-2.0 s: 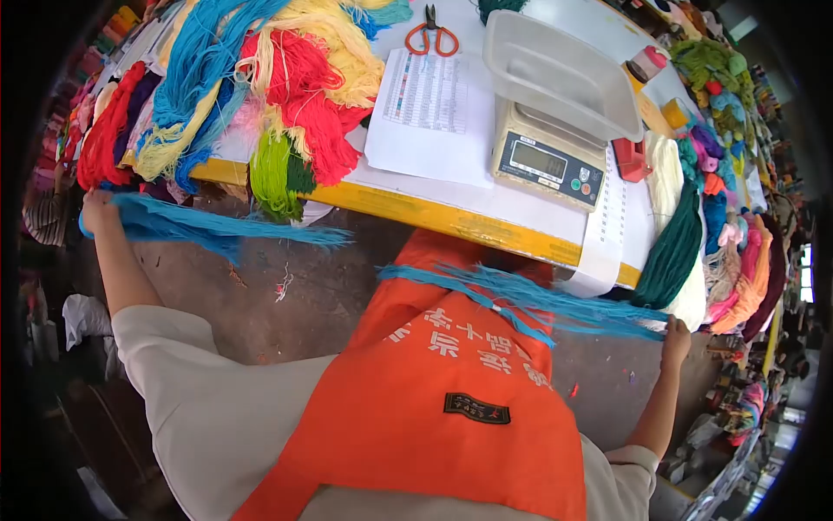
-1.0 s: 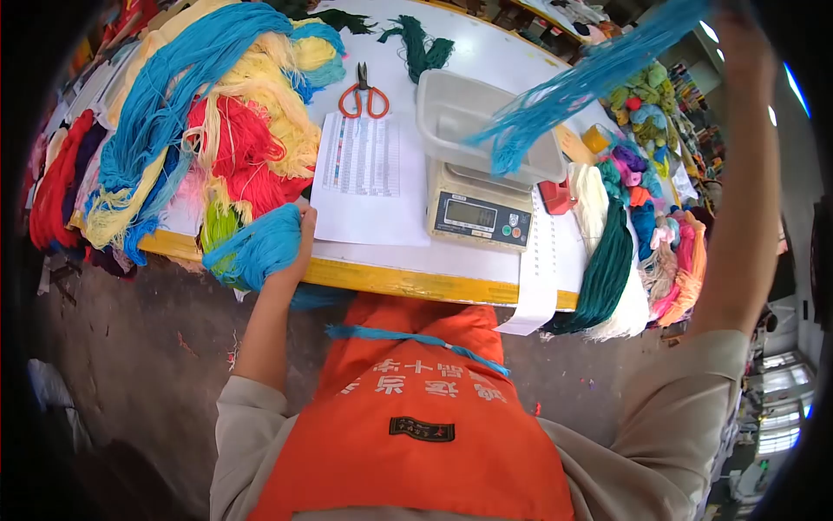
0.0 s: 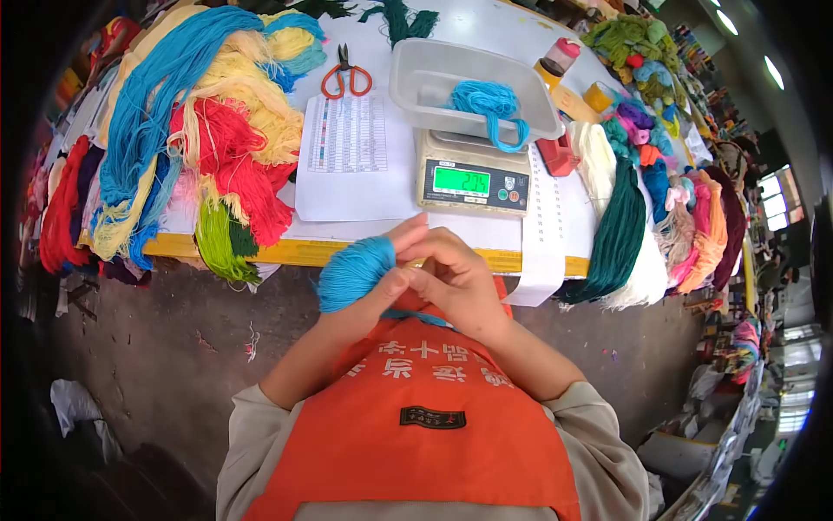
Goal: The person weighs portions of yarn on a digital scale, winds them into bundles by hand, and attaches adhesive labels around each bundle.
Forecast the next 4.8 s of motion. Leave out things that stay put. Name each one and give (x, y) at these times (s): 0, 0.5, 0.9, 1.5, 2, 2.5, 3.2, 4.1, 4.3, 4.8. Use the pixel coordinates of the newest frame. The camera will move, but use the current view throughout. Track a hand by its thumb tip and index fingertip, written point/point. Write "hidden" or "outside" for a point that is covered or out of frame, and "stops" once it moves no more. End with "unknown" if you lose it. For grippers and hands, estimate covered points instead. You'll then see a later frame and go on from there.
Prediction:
large blue yarn hank: (357, 271) (348, 268) (344, 268) (320, 268) (304, 268) (295, 328) (276, 335) (430, 297) (420, 285) (430, 272)
small blue yarn bundle: (485, 102) (485, 102) (485, 102) (485, 102) (485, 102) (485, 102) (485, 102) (404, 225) (414, 226) (416, 221)
left hand: (402, 267)/(418, 231) (383, 243)/(420, 228) (366, 239)/(414, 230) (366, 255)/(379, 247) (340, 268)/(343, 266) (271, 336)/(273, 344) (250, 306)/(256, 316) (472, 314)/(489, 284) (463, 300)/(479, 264) (470, 290)/(484, 252)
right hand: (410, 273)/(410, 265) (409, 263)/(409, 259) (395, 267)/(394, 261) (389, 253)/(386, 253) (378, 252)/(377, 263) outside (514, 166)/(518, 138) (495, 304)/(493, 305) (538, 246)/(540, 234) (538, 240)/(540, 238)

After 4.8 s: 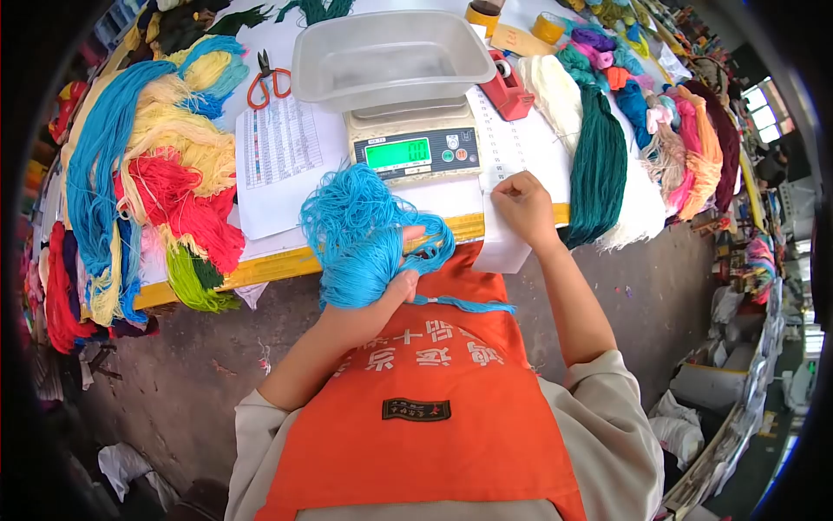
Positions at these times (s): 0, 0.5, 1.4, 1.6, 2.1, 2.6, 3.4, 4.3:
large blue yarn hank: (361, 268) (350, 264) (326, 288) (325, 281) (319, 263) (299, 260) (172, 328) (229, 258)
small blue yarn bundle: (362, 208) (352, 207) (340, 204) (340, 203) (341, 206) (353, 204) (386, 291) (378, 292)
small white adhesive label: hidden (526, 182) (404, 235) (403, 240) (409, 247) (392, 239) (437, 282) (437, 282)
left hand: (410, 277)/(417, 232) (397, 270)/(401, 225) (380, 263)/(370, 216) (380, 263)/(378, 246) (369, 263)/(372, 287) (346, 255)/(348, 248) (140, 308)/(151, 293) (267, 266)/(271, 227)
right hand: (499, 197)/(501, 193) (508, 184)/(513, 184) (386, 253)/(373, 229) (389, 249)/(380, 226) (381, 267)/(380, 252) (402, 265)/(396, 241) (553, 315)/(551, 309) (282, 252)/(281, 242)

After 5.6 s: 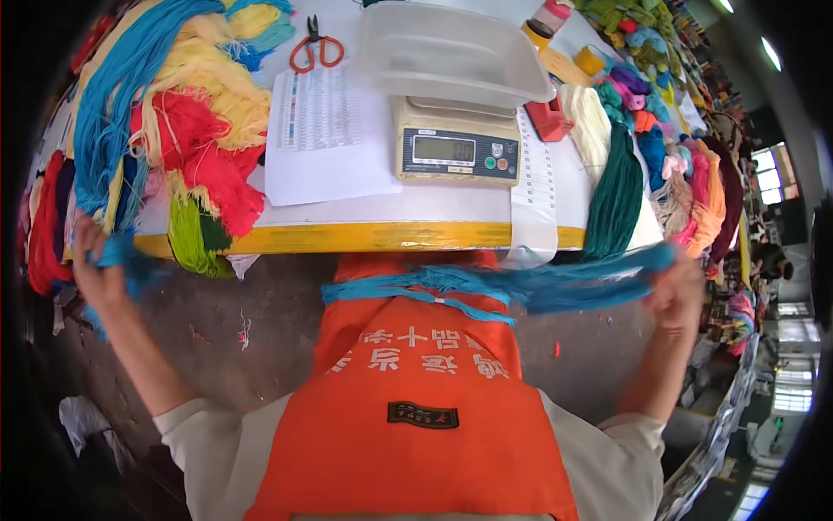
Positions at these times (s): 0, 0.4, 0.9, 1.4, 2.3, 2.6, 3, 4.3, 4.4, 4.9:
large blue yarn hank: (120, 267) (213, 236) (239, 226) (237, 249) (371, 273) (367, 262) (379, 259) (378, 240) (389, 242) (371, 249)
small blue yarn bundle: (586, 283) (540, 38) (448, 59) (458, 70) (456, 133) (456, 126) (462, 122) (463, 118) (465, 117) (455, 123)
small white adhesive label: hidden hidden hidden hidden hidden hidden hidden (555, 199) (515, 224) (420, 228)
left hand: (78, 234)/(84, 217) (283, 180)/(284, 184) (283, 182)/(284, 184) (272, 216)/(280, 217) (436, 273)/(450, 238) (420, 264)/(432, 239) (432, 262)/(444, 240) (429, 244)/(432, 214) (438, 254)/(441, 213) (427, 252)/(427, 190)

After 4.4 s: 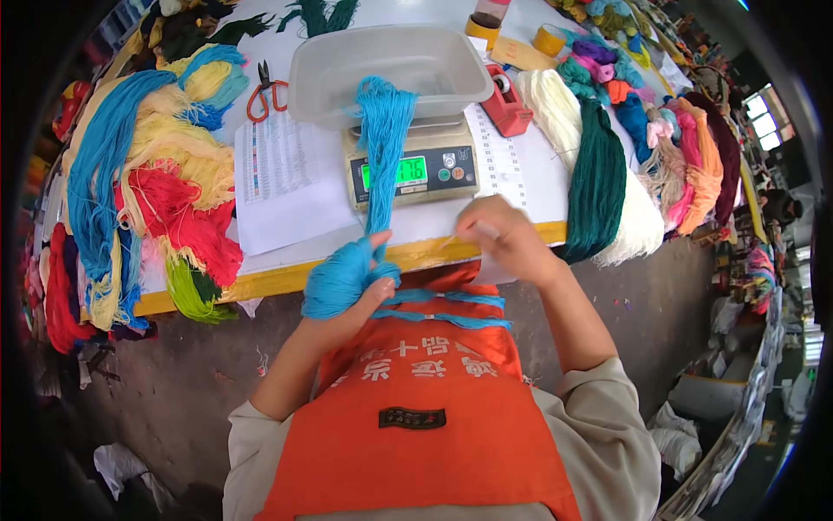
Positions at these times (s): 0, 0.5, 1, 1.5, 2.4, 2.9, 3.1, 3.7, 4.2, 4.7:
large blue yarn hank: (337, 279) (317, 290) (317, 296) (307, 297) (170, 320) (184, 304) (216, 281) (242, 285) (167, 347) (132, 358)
small blue yarn bundle: (384, 143) (382, 147) (383, 151) (380, 151) (351, 323) (372, 315) stops
small blue yarn bundle: hidden hidden hidden hidden hidden hidden hidden hidden (408, 319) (571, 254)
small white adhesive label: (484, 231) (382, 254) (405, 272) (404, 256) (441, 322) hidden hidden hidden hidden hidden
left hand: (386, 283)/(385, 242) (369, 285)/(355, 227) (369, 283)/(366, 279) (364, 287)/(371, 289) (184, 300)/(195, 298) (171, 344)/(244, 228) (222, 308)/(258, 236) (269, 302)/(287, 307) (68, 336)/(70, 331) (123, 294)/(130, 283)
right hand: (471, 235)/(470, 230) (372, 273)/(362, 252) (381, 273)/(370, 260) (373, 282)/(374, 263) (539, 312)/(532, 304) (253, 307)/(252, 287) (273, 283)/(273, 272) (311, 282)/(307, 284) (590, 263)/(592, 277) (712, 159)/(688, 144)

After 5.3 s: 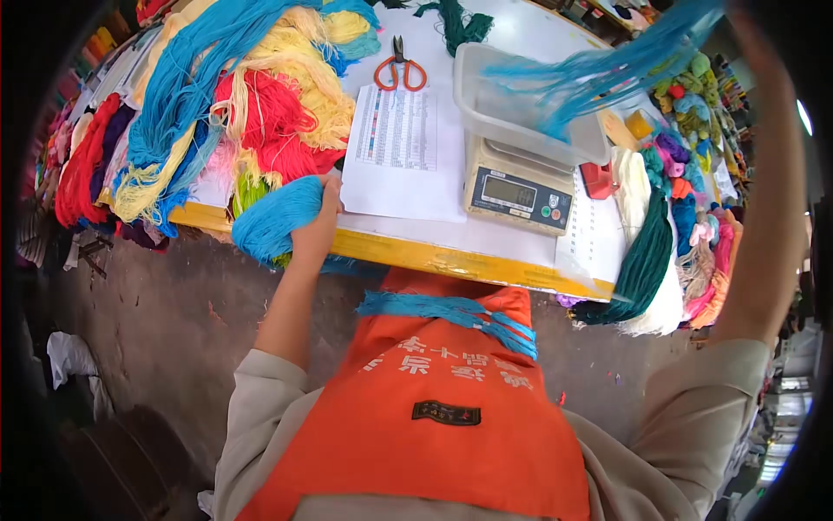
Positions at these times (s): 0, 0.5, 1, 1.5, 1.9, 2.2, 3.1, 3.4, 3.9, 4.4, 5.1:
large blue yarn hank: (276, 219) (277, 224) (281, 221) (427, 273) (455, 264) (453, 265) (446, 255) (412, 257) (469, 273) (453, 281) (444, 295)
small blue yarn bundle: (605, 72) (546, 117) (546, 117) (556, 161) (549, 173) (549, 172) (553, 179) (546, 205) (545, 308) (533, 297) (534, 296)
left hand: (335, 184)/(339, 186) (340, 186)/(341, 188) (338, 187)/(338, 189) (478, 255)/(501, 226) (491, 235)/(525, 228) (500, 245)/(524, 231) (492, 249)/(501, 246) (396, 239)/(408, 262) (517, 301)/(536, 260) (507, 289)/(517, 267) (499, 306)/(515, 272)

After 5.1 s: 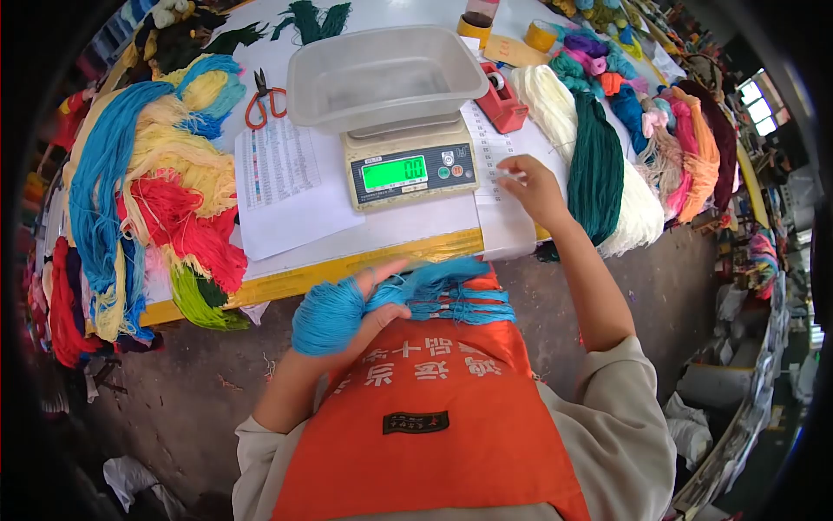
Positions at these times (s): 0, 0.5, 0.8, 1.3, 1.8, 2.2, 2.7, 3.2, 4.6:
large blue yarn hank: (328, 317) (356, 314) (353, 313) (352, 310) (347, 308) (333, 310) (330, 305) (325, 299) (207, 341)
small blue yarn bundle: (436, 277) (442, 279) (441, 278) (431, 286) (422, 311) (394, 313) (402, 306) (406, 307) (392, 314)
small white adhesive label: hidden hidden hidden hidden (408, 299) (387, 265) (388, 277) (392, 284) (428, 314)
left hand: (393, 305)/(398, 263) (423, 318)/(426, 278) (415, 309)/(420, 273) (408, 299)/(410, 255) (407, 298)/(405, 242) (388, 290)/(373, 228) (391, 284)/(386, 274) (384, 294)/(388, 305) (136, 315)/(155, 310)
right hand: (499, 185)/(500, 172) (493, 177)/(493, 162) (507, 193)/(507, 187) (500, 181)/(503, 177) (420, 293)/(418, 286) (389, 282)/(376, 263) (396, 268)/(387, 250) (394, 295)/(401, 283) (567, 292)/(571, 291)

